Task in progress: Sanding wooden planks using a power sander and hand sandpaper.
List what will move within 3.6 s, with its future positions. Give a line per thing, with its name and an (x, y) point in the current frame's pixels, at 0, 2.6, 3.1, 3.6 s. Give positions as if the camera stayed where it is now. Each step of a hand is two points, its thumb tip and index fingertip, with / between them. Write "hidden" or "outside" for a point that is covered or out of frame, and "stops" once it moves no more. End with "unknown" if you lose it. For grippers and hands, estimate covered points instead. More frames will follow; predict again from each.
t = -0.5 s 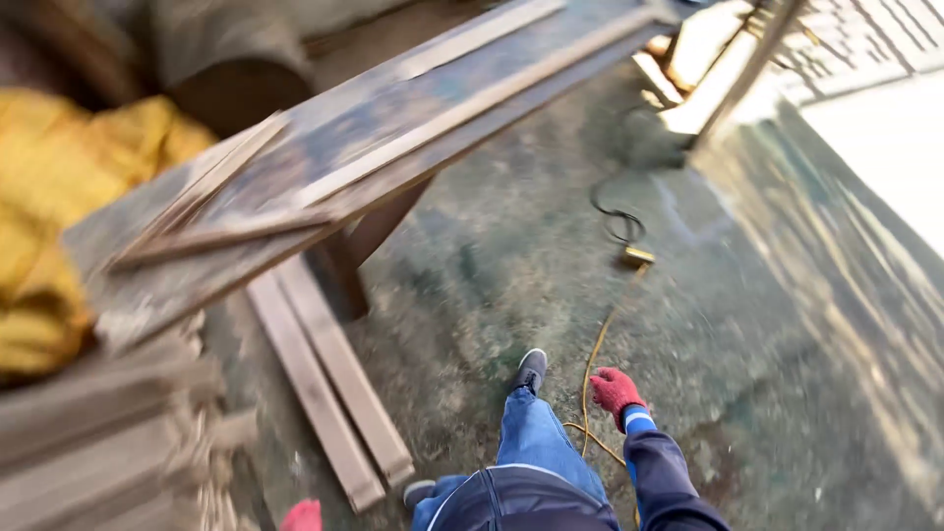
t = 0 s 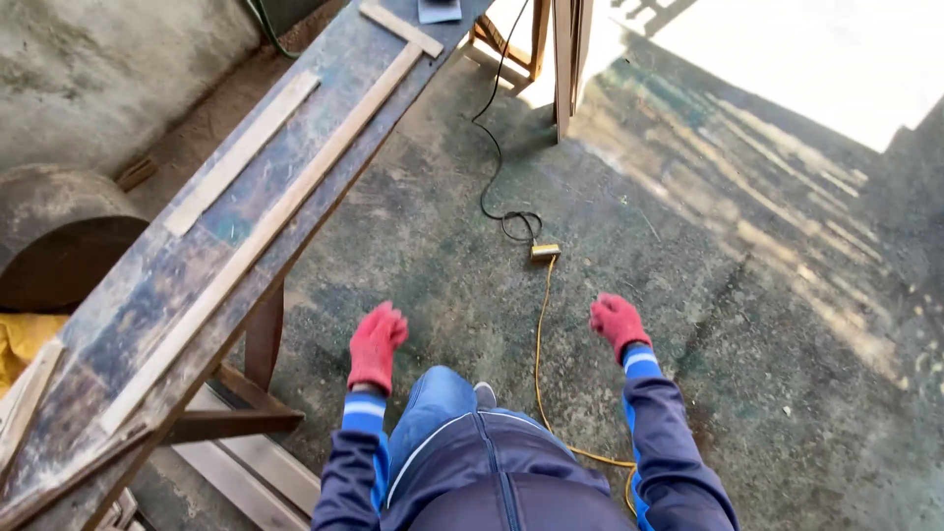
long wide wooden plank: (569, 66) (577, 99) (382, 170) (365, 217)
left hand: (388, 315)/(383, 308) (465, 192)/(490, 179) (267, 277)/(280, 280) (271, 268)/(263, 265)

